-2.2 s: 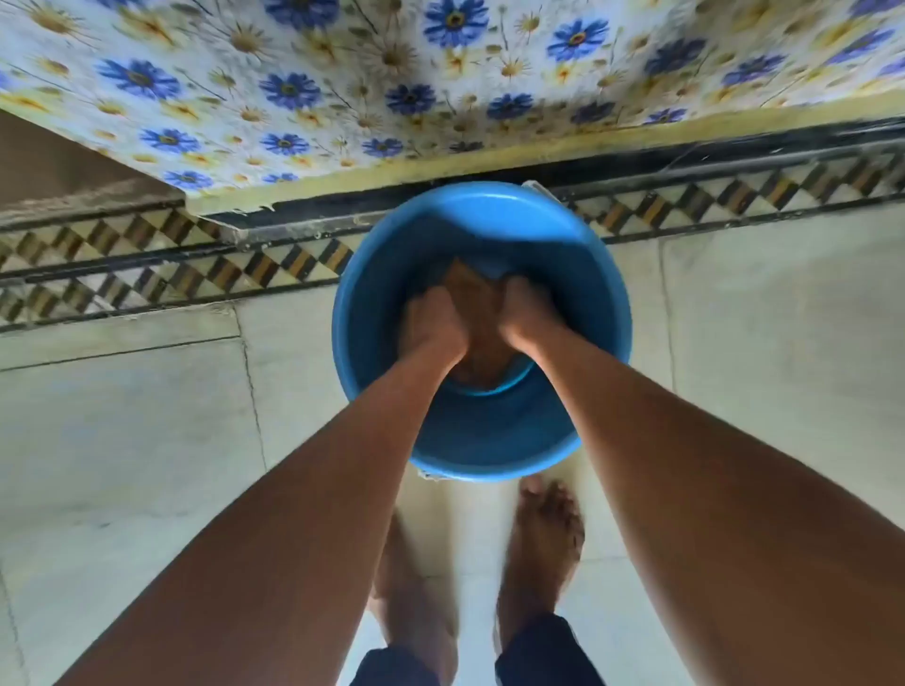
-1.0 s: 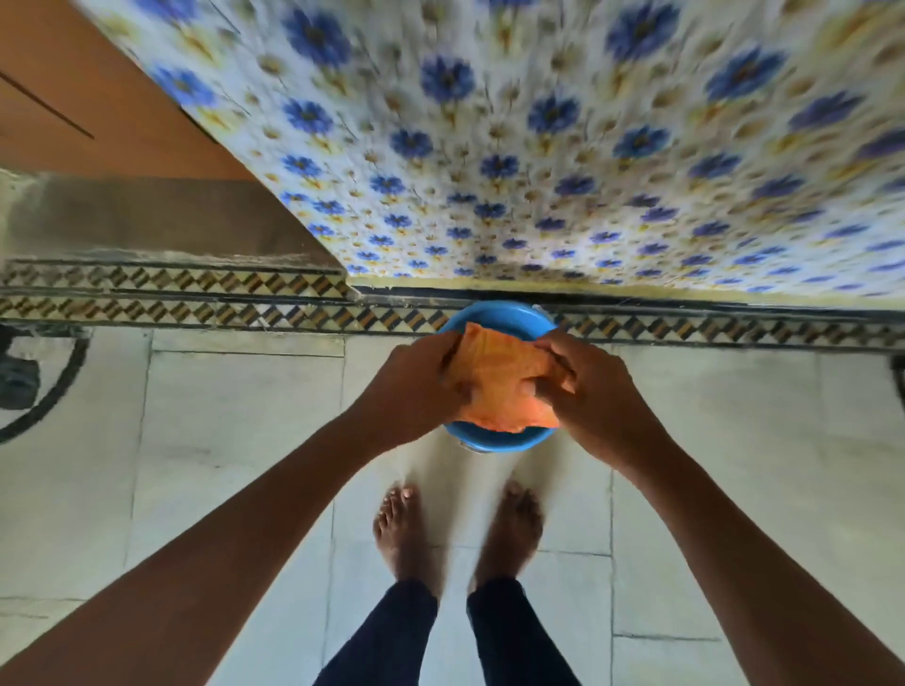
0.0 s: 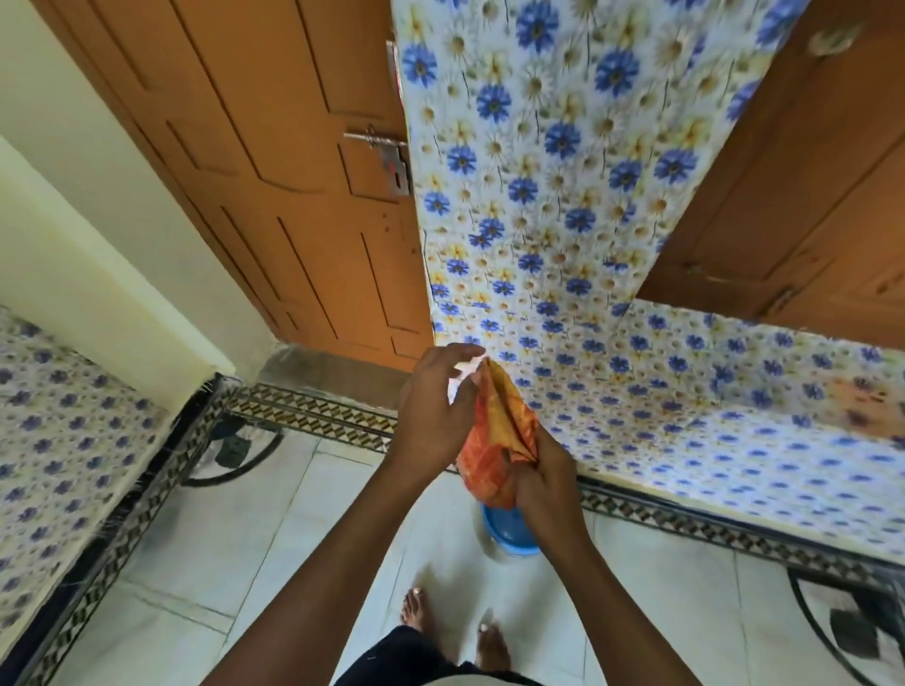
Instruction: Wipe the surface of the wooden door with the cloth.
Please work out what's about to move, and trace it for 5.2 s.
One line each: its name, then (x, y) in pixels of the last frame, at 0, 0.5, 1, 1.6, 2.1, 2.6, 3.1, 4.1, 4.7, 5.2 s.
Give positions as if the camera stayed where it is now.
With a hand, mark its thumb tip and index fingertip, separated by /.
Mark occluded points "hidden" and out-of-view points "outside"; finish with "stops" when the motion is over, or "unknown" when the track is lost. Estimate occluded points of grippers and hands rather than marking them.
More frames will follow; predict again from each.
orange patterned cloth: (495, 434) (405, 391) (298, 246) (387, 68) (390, 55) (391, 63) (388, 46) (381, 59) (389, 61) (384, 82)
left hand: (472, 373)/(484, 354) (390, 350)/(393, 344) (256, 197)/(269, 184) (328, 78)/(337, 36) (349, 45)/outside (353, 49)/(350, 1) stops
right hand: (512, 451)/(495, 422) (403, 393)/(415, 361) (305, 243)/(314, 220) (381, 80)/(404, 58) (373, 71)/(394, 43) (381, 83)/(387, 42) (373, 51)/(393, 35) (362, 68)/(393, 51) (372, 74)/(390, 41) (367, 95)/(388, 67)

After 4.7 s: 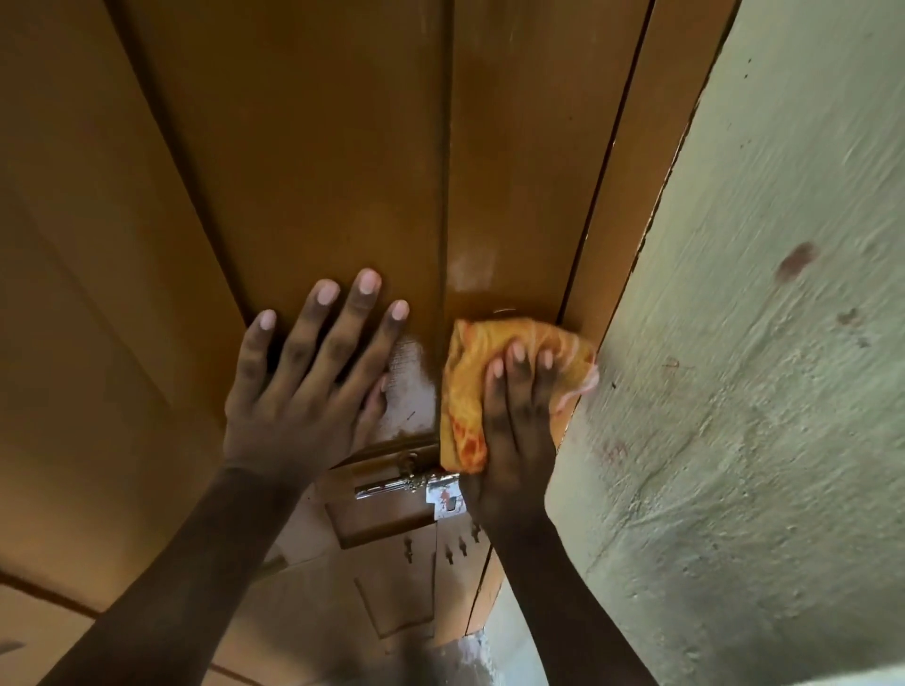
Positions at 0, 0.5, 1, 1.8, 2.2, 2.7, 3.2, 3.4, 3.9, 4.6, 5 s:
orange patterned cloth: (509, 385) (502, 421) (503, 412) (503, 410) (493, 416) (497, 422) (503, 410) (507, 406) (501, 415) (507, 438) (513, 475)
right hand: (461, 411)/(502, 350) (463, 453)/(501, 392) (461, 447)/(511, 376) (459, 447)/(492, 379) (456, 453)/(486, 383) (446, 439)/(477, 386) (467, 427)/(501, 381) (453, 430)/(482, 387) (463, 445)/(482, 394) (476, 459)/(495, 411) (533, 475)/(528, 442)

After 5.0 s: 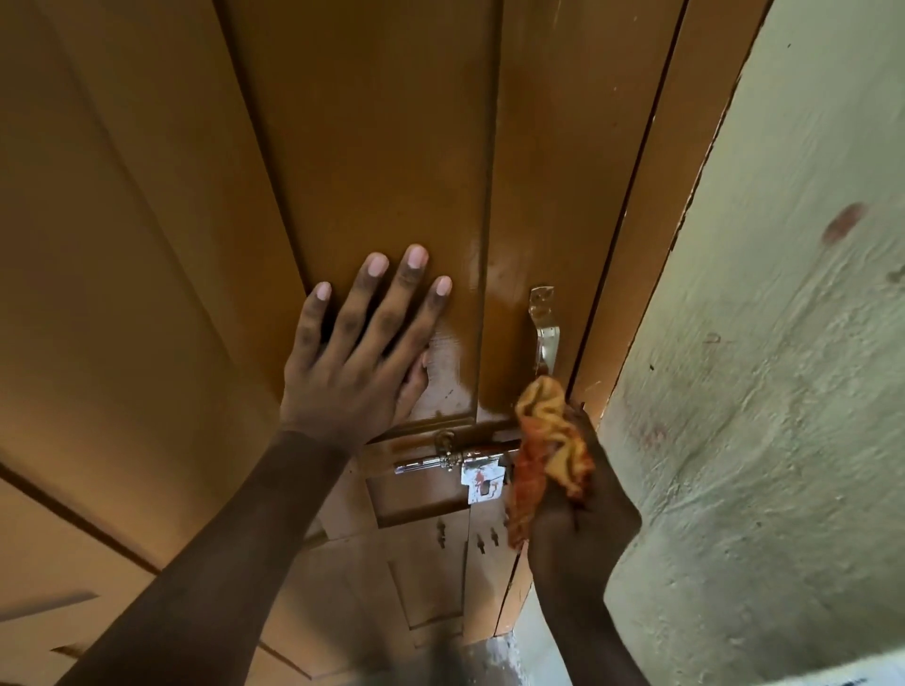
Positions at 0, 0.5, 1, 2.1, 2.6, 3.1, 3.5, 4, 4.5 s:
orange patterned cloth: (549, 450) (511, 448) (533, 449) (554, 406) (563, 395) (559, 357) (550, 364) (555, 322) (555, 322)
right hand: (568, 450)/(564, 418) (550, 407)/(536, 412) (544, 416)/(544, 416) (564, 407)/(561, 385) (574, 397)/(571, 375) (523, 397)/(513, 352) (517, 403)/(500, 350) (513, 368)/(516, 299) (507, 375)/(515, 296)

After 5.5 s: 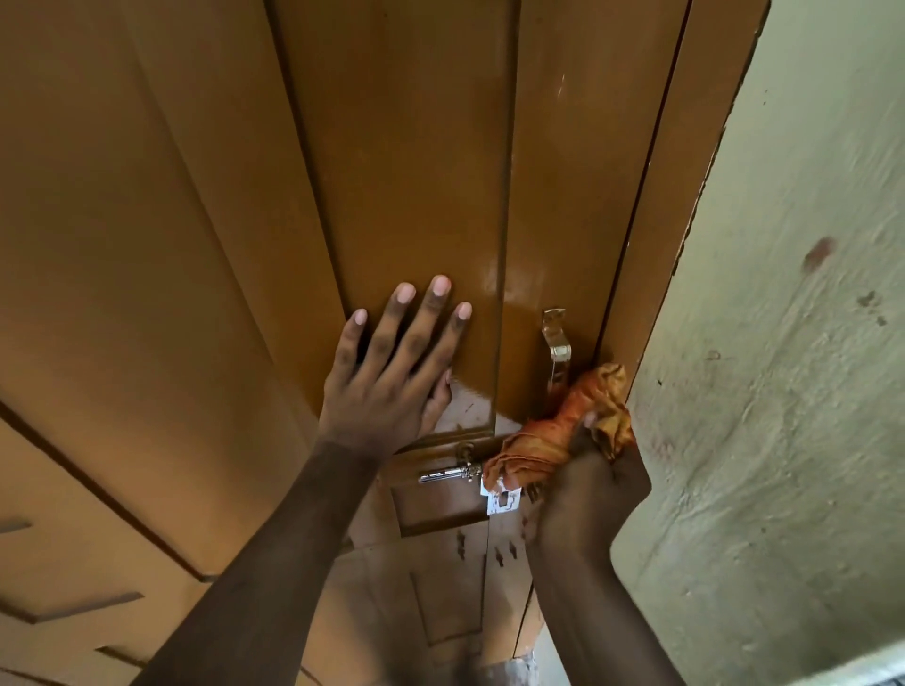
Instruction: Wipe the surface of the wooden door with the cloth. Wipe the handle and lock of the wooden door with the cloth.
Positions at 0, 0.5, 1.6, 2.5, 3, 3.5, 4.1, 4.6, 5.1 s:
orange patterned cloth: (563, 429) (538, 435) (611, 389) (551, 367) (560, 410) (557, 432) (581, 414) (576, 450) (549, 546)
left hand: (445, 364)/(449, 303) (446, 364)/(450, 301) (447, 364)/(451, 304) (447, 366)/(451, 303) (444, 367)/(448, 303) (445, 363)/(449, 299) (445, 364)/(449, 302) (440, 370)/(450, 304) (464, 475)/(485, 478)
right hand: (584, 414)/(595, 395) (566, 413)/(560, 414) (617, 386)/(616, 359) (529, 410)/(524, 346) (539, 448)/(520, 395) (553, 468)/(518, 432) (588, 420)/(595, 386) (584, 442)/(599, 418) (567, 516)/(572, 482)

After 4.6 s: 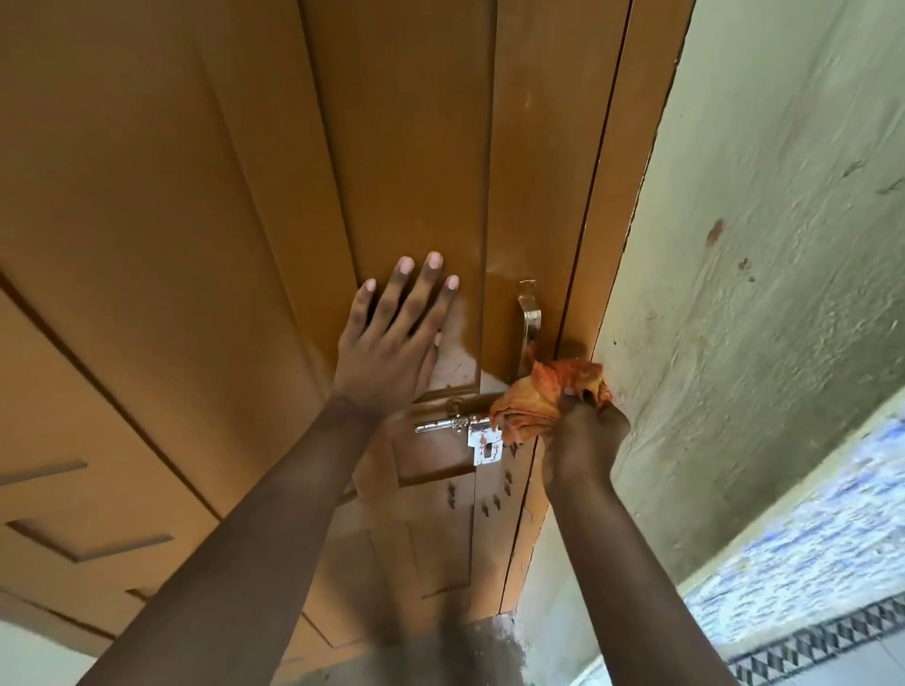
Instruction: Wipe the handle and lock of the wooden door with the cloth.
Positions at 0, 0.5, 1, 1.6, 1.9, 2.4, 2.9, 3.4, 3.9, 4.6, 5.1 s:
orange patterned cloth: (546, 397) (519, 456) (486, 504) (497, 417) (450, 428) (455, 432) (447, 423) (444, 436) (474, 429) (503, 407) (504, 419)
left hand: (435, 332)/(443, 276) (455, 406)/(471, 410) (452, 462)/(439, 469) (398, 414)/(412, 375) (391, 414)/(396, 370) (390, 424)/(387, 381) (391, 424)/(387, 380) (390, 423)/(386, 382) (389, 421)/(387, 378) (434, 429)/(421, 363) (431, 426)/(447, 390)
right hand: (552, 391)/(564, 372) (533, 432)/(537, 410) (477, 499)/(512, 468) (496, 433)/(508, 403) (429, 456)/(435, 411) (444, 455)/(444, 421) (417, 435)/(429, 401) (419, 460)/(422, 428) (460, 441)/(471, 409) (504, 424)/(517, 398) (486, 439)/(500, 403)

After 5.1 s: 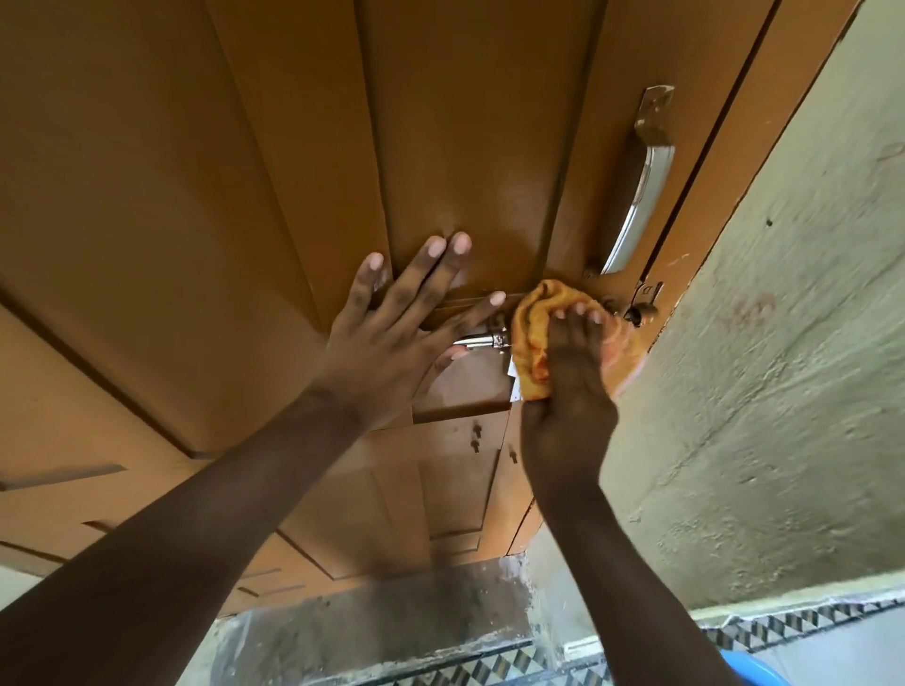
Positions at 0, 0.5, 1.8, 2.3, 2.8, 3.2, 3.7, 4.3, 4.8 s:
orange patterned cloth: (568, 339) (551, 366) (581, 349) (544, 363) (577, 355) (547, 382) (525, 397) (498, 412) (512, 392)
left hand: (465, 343)/(494, 288) (446, 347)/(466, 325) (448, 362)/(472, 347) (453, 364)/(470, 349) (433, 387)/(471, 346) (427, 393)/(467, 353) (446, 370)/(471, 354) (461, 396)/(474, 356) (457, 365)/(472, 354)
right hand: (539, 365)/(565, 316) (519, 402)/(527, 338) (559, 378)/(588, 323) (506, 396)/(525, 337) (554, 388)/(592, 335) (517, 417)/(549, 365) (490, 424)/(517, 371) (511, 416)/(507, 390) (524, 392)/(508, 371)

